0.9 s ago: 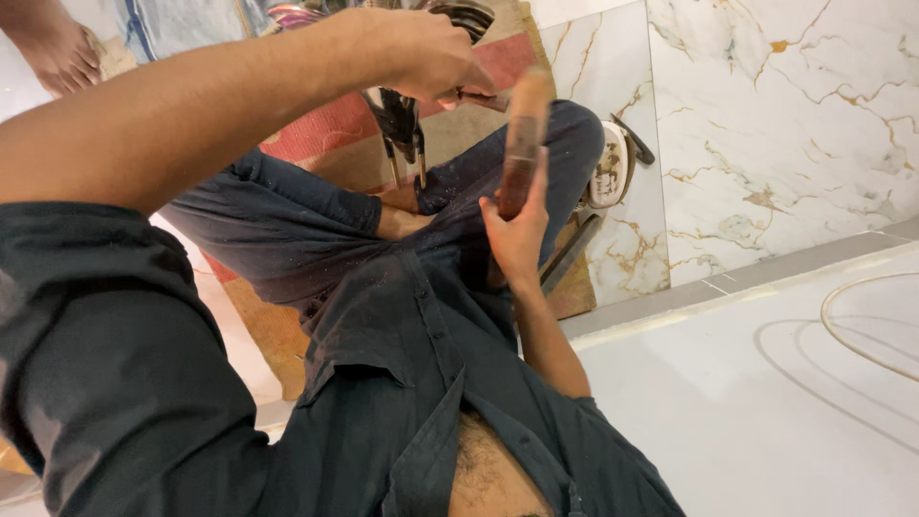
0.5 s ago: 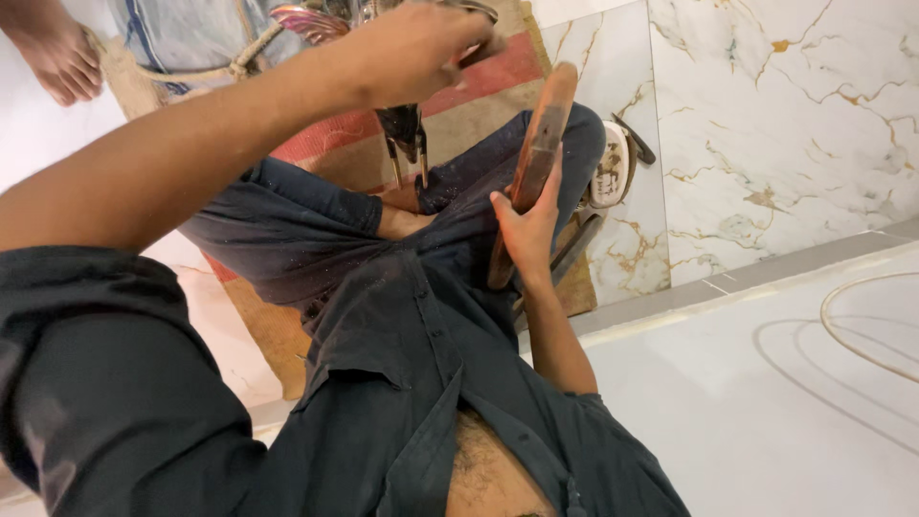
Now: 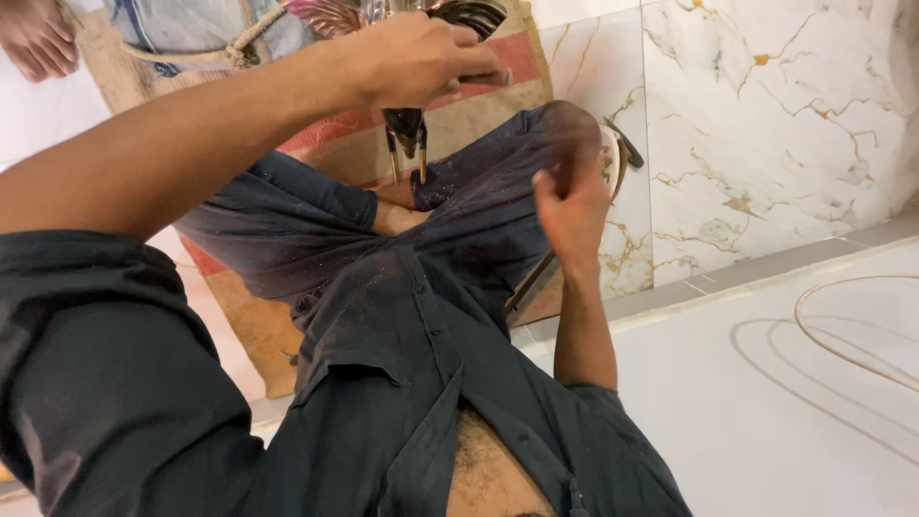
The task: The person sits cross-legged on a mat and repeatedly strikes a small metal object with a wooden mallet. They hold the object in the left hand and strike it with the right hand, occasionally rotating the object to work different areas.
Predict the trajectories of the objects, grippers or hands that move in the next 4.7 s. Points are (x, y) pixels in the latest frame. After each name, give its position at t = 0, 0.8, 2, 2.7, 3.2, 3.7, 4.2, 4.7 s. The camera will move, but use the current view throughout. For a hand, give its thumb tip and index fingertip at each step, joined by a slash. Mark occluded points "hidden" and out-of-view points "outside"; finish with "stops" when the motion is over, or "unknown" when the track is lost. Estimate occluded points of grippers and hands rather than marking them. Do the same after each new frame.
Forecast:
long wooden mallet: (570, 169) (549, 166) (599, 31) (595, 74) (528, 194) (551, 186) (570, 109) (556, 83)
small metal chisel: (478, 78) hidden outside (456, 39) (475, 104) (455, 78) (430, 46) (396, 42)
left hand: (459, 98)/(494, 66) (482, 11)/(470, 2) (453, 23)/outside (448, 62)/(475, 19) (456, 112)/(472, 109) outside (418, 76)/(436, 33) (407, 56)/(401, 37)
right hand: (540, 174)/(600, 128) (508, 192)/(569, 141) (571, 76)/outside (566, 114)/(617, 44) (505, 203)/(565, 170) (522, 200)/(576, 153) (534, 158)/(600, 75) (543, 102)/(576, 4)

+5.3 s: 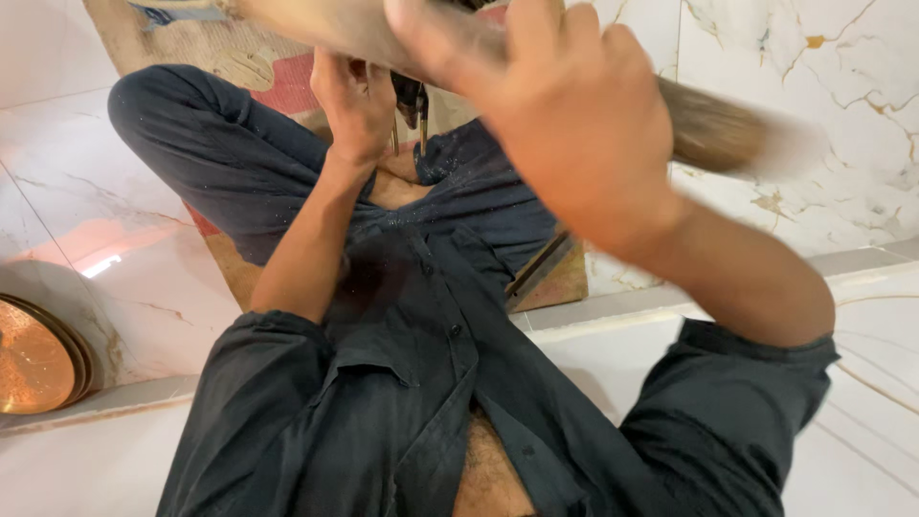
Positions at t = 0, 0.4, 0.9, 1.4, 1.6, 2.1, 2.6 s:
long wooden mallet: (510, 69) (508, 86) (535, 29) (585, 48) (584, 72) (533, 163) (569, 145)
small metal chisel: (409, 15) (392, 11) (370, 6) (407, 2) (452, 5) (476, 59) (459, 19)
left hand: (373, 44)/(361, 22) (384, 46)/(357, 21) (404, 9)/outside (416, 12)/outside (426, 33)/(431, 10) (456, 68)/(492, 44) (446, 43)/(447, 30)
right hand: (519, 63)/(410, 9) (553, 66)/(433, 51) (548, 42)/outside (594, 44)/outside (588, 95)/(593, 7) (511, 179)/(585, 139) (531, 163)/(608, 111)

